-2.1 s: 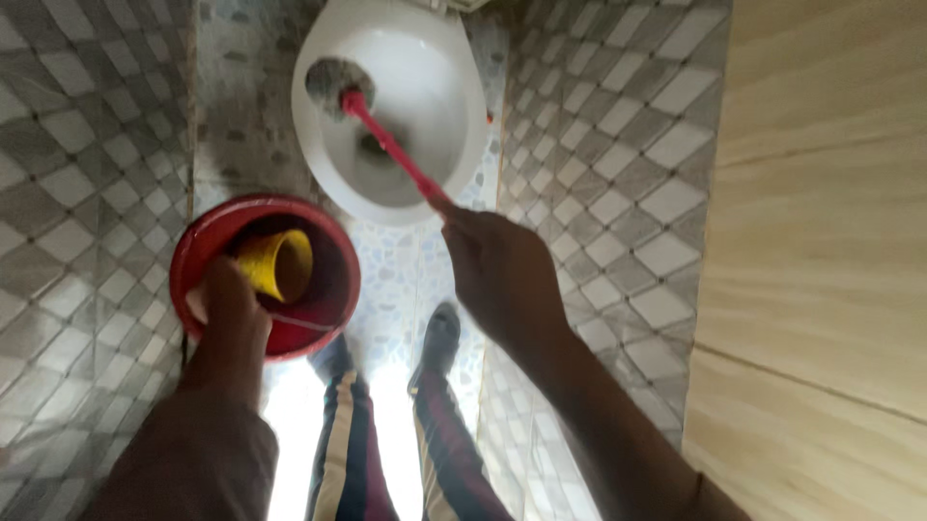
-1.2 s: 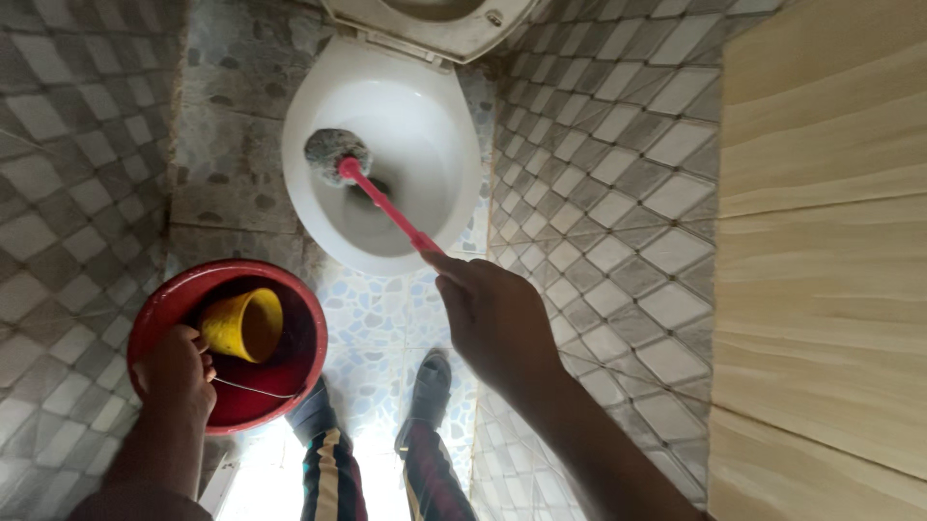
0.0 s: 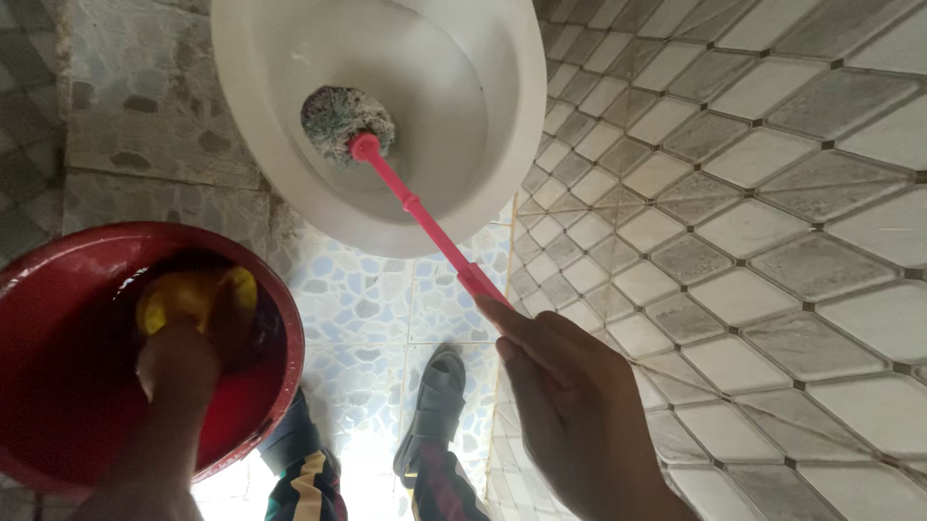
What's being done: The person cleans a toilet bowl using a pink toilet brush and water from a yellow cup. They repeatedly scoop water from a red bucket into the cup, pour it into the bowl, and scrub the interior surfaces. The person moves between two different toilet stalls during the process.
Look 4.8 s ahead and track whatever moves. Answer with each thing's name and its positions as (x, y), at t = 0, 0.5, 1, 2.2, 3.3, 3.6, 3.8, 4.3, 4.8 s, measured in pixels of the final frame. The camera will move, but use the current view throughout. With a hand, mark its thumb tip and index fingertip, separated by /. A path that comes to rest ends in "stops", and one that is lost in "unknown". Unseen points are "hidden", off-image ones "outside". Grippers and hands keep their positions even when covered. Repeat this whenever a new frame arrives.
pink toilet brush: (406, 198) (448, 187) (469, 142) (481, 82) (382, 140) (414, 216) (416, 192) (465, 167) (449, 220)
yellow plastic cup: (198, 308) (105, 339) (73, 110) outside outside outside outside outside outside
left hand: (204, 338)/(191, 343) (73, 391)/(73, 396) (6, 181)/outside outside outside/(161, 4) (175, 35)/(168, 65) (187, 45)/(186, 68) (275, 49)/(248, 67) outside/(321, 13)
right hand: (508, 352)/(487, 304) (547, 342)/(534, 305) (536, 230)/(517, 188) (532, 112)/(517, 99) (427, 179)/(431, 181) (475, 277)/(458, 247) (456, 232)/(446, 221) (536, 200)/(510, 180) (526, 250)/(498, 232)

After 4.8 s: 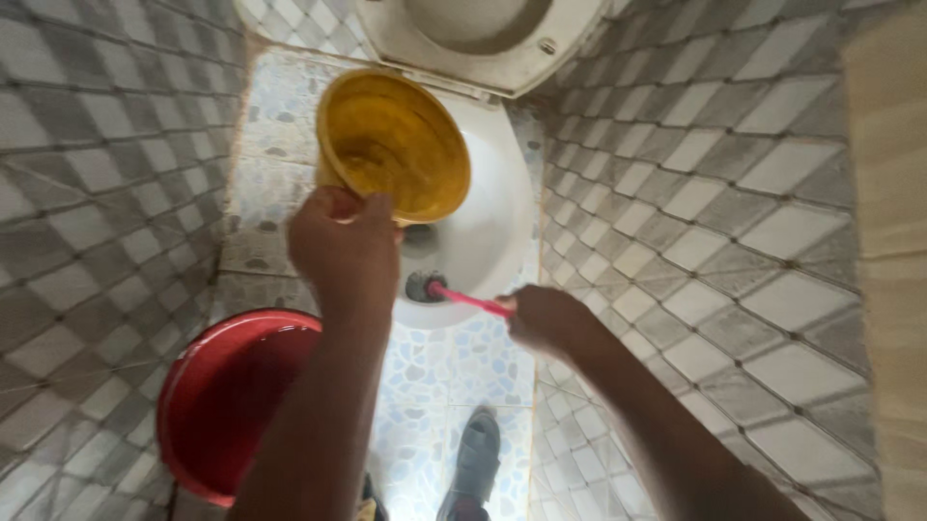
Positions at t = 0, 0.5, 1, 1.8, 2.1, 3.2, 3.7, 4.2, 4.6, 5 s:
pink toilet brush: (462, 298) (504, 220) (481, 208) (447, 189) (428, 239) (487, 257) (515, 226) (494, 183) (483, 186) (434, 154)
yellow plastic cup: (391, 149) (380, 172) (349, 173) (333, 164) (335, 167) (426, 197) (434, 157) (340, 113) (334, 150) (308, 144)
left hand: (378, 202)/(373, 210) (368, 222)/(361, 231) (336, 228)/(329, 241) (326, 226)/(320, 236) (321, 224)/(317, 233) (431, 227)/(413, 214) (447, 175)/(430, 170) (319, 144)/(325, 158) (322, 191)/(321, 205) (293, 185)/(285, 206)
right hand: (517, 319)/(499, 305) (546, 246)/(530, 225) (472, 217)/(450, 197) (470, 207)/(479, 217) (470, 270)/(467, 262) (515, 274)/(503, 259) (545, 251)/(533, 235) (550, 210)/(538, 198) (518, 206)/(506, 203) (476, 186)/(473, 167)

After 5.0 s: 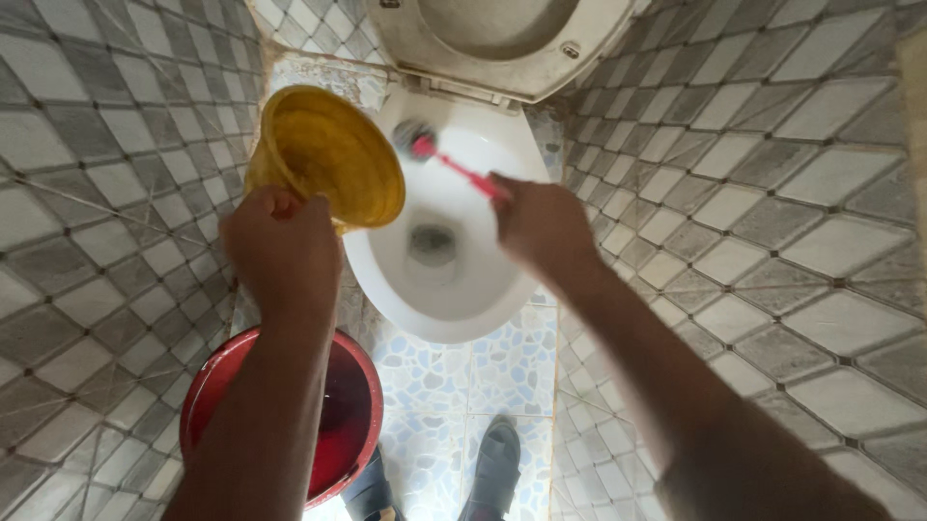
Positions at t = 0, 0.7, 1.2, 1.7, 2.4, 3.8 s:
pink toilet brush: (453, 166) (497, 154) (514, 167) (558, 233) (464, 315) (488, 187)
yellow plastic cup: (326, 161) (364, 130) (423, 81) (445, 176) (374, 256) hidden
left hand: (311, 203)/(303, 224) (376, 164)/(358, 173) (444, 106)/(434, 106) (460, 199)/(453, 201) (396, 320)/(390, 316) (376, 172)/(371, 169)
right hand: (496, 199)/(493, 179) (541, 203)/(534, 185) (555, 208)/(546, 187) (618, 271)/(609, 255) (505, 344)/(498, 329) (548, 222)/(538, 208)

